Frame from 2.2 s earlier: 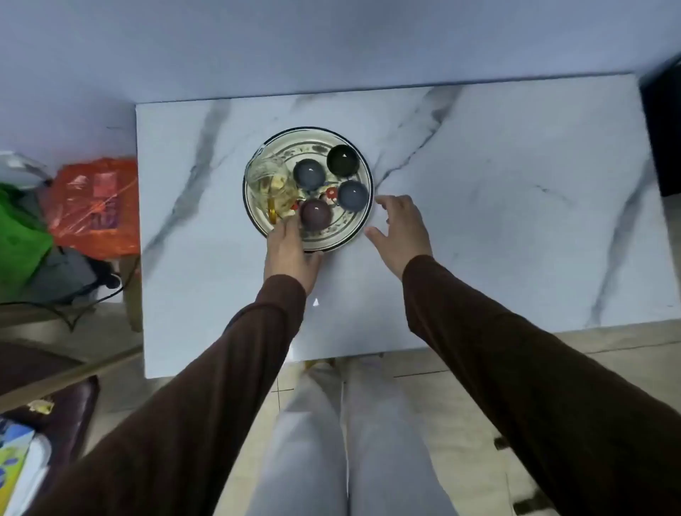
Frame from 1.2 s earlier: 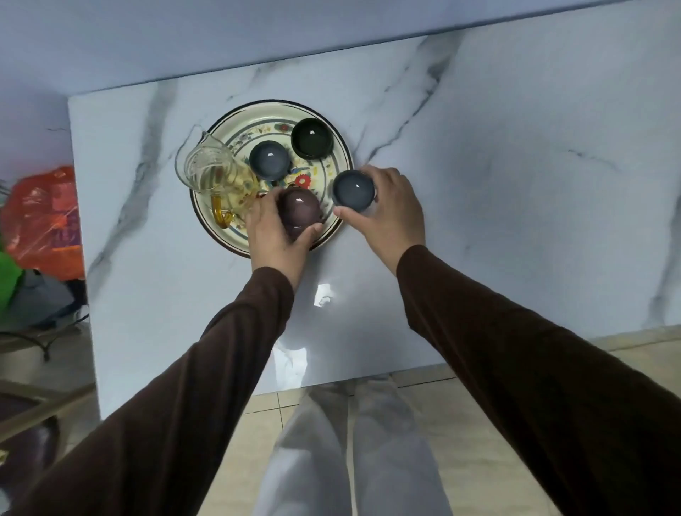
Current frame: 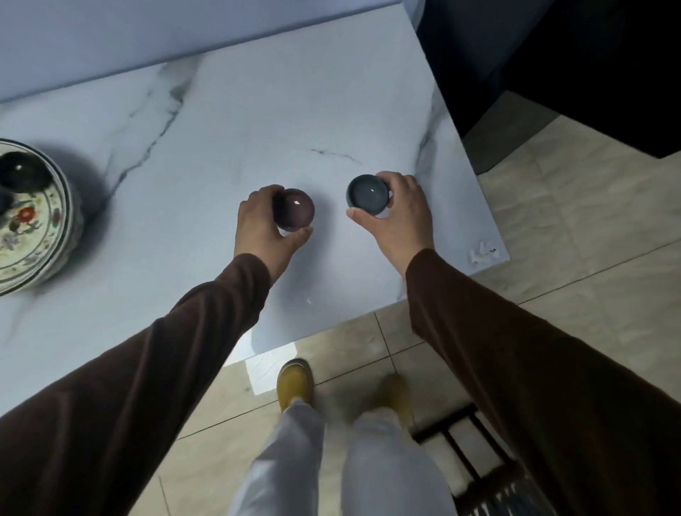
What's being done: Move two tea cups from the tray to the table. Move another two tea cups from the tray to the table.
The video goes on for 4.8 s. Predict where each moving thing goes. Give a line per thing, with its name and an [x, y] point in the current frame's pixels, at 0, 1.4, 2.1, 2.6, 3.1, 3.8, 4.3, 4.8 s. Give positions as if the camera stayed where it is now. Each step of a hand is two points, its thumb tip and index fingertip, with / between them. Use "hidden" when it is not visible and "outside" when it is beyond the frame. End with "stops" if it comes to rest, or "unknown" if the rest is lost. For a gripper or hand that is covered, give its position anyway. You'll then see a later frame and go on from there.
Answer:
reddish-brown tea cup: [294, 209] [307, 153] stops
blue-grey tea cup: [368, 195] [355, 134] stops
dark green tea cup: [22, 172] [22, 172] [22, 172] [22, 172] [22, 172] [19, 172] [20, 161] [29, 153]
left hand: [309, 228]/[286, 194] [319, 171]/[296, 134] [206, 252]/[187, 221] [70, 290]/[40, 257] outside [1, 206]/outside [13, 198]/outside [12, 185]/outside
right hand: [347, 210]/[374, 180] [346, 152]/[360, 119] [267, 223]/[263, 197] [146, 249]/[144, 224] [18, 227]/[31, 195] [15, 198]/outside [6, 185]/[8, 142] [9, 177]/[24, 133]

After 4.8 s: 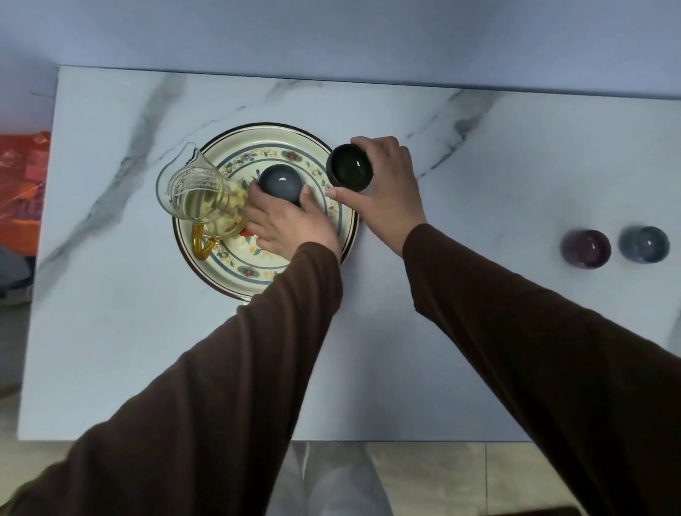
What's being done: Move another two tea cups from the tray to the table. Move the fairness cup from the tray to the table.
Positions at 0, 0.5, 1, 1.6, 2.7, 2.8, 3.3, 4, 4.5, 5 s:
blue-grey tea cup: [280, 185] [335, 214] [475, 358] [609, 390] [596, 308] stops
dark green tea cup: [349, 168] [404, 223] [560, 378] outside [655, 304] [650, 304] stops
left hand: [303, 187]/[251, 183] [352, 236]/[315, 192] [480, 391]/[469, 333] [615, 418]/[605, 367] [608, 331]/[592, 292] [605, 331]/[589, 291] [595, 361]/[583, 318] [365, 436]/[351, 392] [206, 374]/[194, 332] [163, 284]/[152, 246]
right hand: [330, 191]/[353, 146] [380, 245]/[413, 202] [529, 396]/[578, 359] [677, 427]/outside [641, 322]/[661, 289] [636, 322]/[656, 289] outside [463, 420]/[458, 396] [278, 342]/[282, 322] [194, 258]/[211, 244]

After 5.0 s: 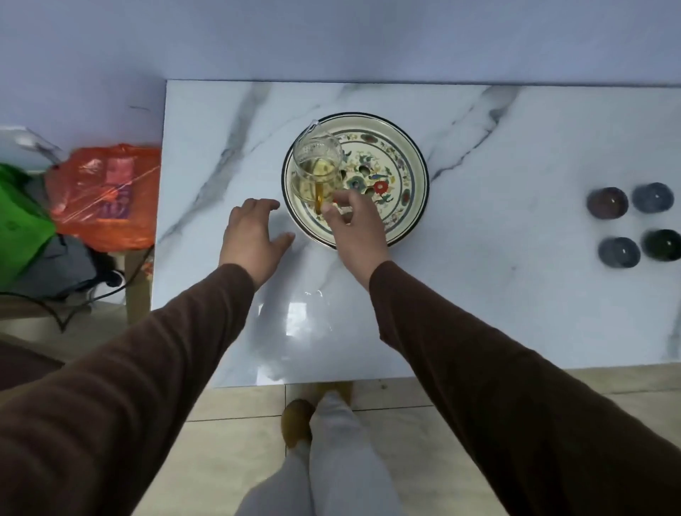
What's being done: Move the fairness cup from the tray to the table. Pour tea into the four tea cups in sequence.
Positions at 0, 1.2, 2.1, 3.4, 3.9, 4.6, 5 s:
glass fairness cup with yellow handle: [318, 168] [551, 277] outside outside outside [680, 188] outside
left hand: [289, 233]/[276, 206] [463, 292]/[459, 253] [667, 314]/[655, 279] [643, 233]/[618, 198] [614, 222]/[598, 185] [615, 219]/[602, 191] [615, 219]/[601, 192]
right hand: [325, 204]/[330, 197] [572, 317]/[549, 333] outside outside outside outside outside

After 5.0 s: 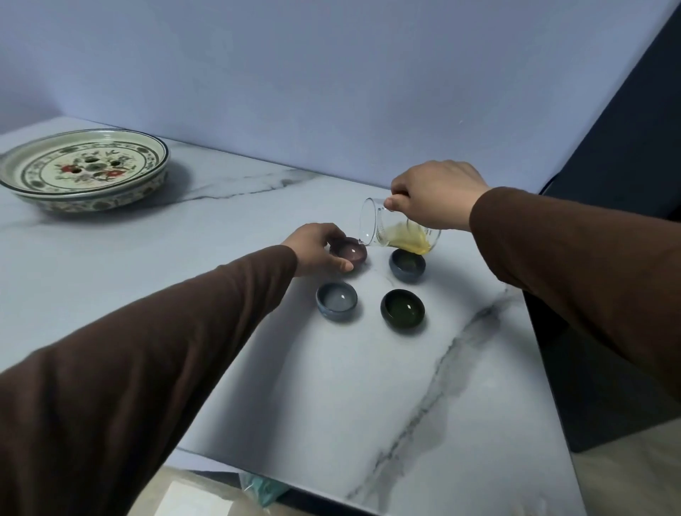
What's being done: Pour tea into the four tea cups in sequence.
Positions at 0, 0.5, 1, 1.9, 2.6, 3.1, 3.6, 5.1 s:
glass fairness cup with yellow handle: [398, 227] [395, 220] [391, 216] [403, 225] [389, 272] [384, 273] [385, 263] [418, 257]
left hand: [349, 268]/[343, 241] [351, 266]/[344, 240] [352, 267]/[345, 240] [354, 269]/[341, 231] [341, 318]/[331, 276] [340, 317]/[335, 285] [339, 318]/[332, 285] [347, 301]/[335, 256]
right hand: [385, 193]/[408, 205] [377, 189]/[400, 197] [372, 182]/[403, 190] [409, 189]/[423, 214] [382, 236]/[411, 252] [363, 239]/[400, 247] [359, 229]/[396, 234] [435, 216]/[446, 242]

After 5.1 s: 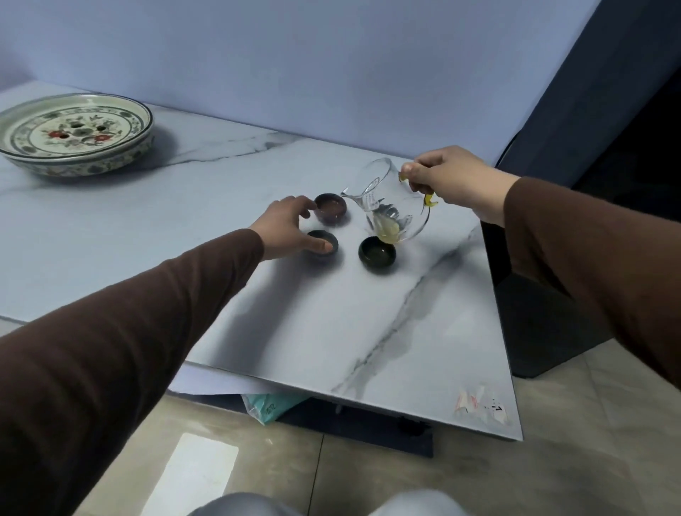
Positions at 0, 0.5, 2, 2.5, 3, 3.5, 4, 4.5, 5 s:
glass fairness cup with yellow handle: [387, 202] [434, 187] [423, 178] [416, 173] [420, 171] [438, 194] [422, 220] [409, 220] [400, 216]
left hand: [329, 246]/[318, 208] [380, 219]/[374, 188] [384, 225]/[381, 203] [384, 226]/[380, 202] [384, 224]/[381, 201] [379, 218]/[375, 187] [378, 267]/[370, 234] stops
right hand: [401, 166]/[410, 188] [440, 158]/[449, 177] [406, 165]/[429, 155] [400, 162]/[422, 149] [403, 159]/[428, 149] [436, 168]/[460, 178] [409, 206]/[438, 201] [401, 213]/[420, 204] [397, 212]/[413, 204]

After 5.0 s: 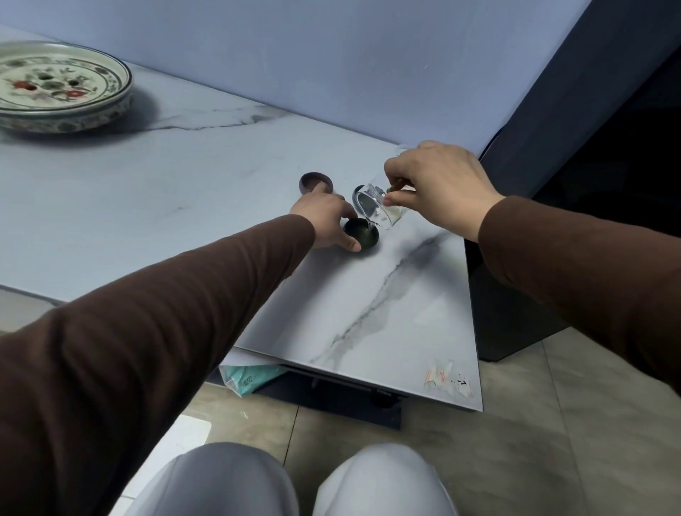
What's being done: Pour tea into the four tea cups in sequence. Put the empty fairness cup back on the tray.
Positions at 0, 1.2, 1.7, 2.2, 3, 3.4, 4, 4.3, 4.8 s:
glass fairness cup with yellow handle: [385, 198] [388, 194] [392, 206] [413, 225] [347, 173] [319, 139] outside outside outside
left hand: [360, 247]/[354, 220] [361, 246]/[353, 221] [360, 247]/[353, 219] [360, 248]/[353, 212] [297, 198]/[295, 179] [268, 180]/[267, 167] outside outside outside
right hand: [382, 194]/[398, 186] [381, 203]/[397, 195] [389, 205]/[407, 200] [429, 190]/[442, 213] [379, 146]/[373, 171] [349, 119]/[353, 147] outside outside outside

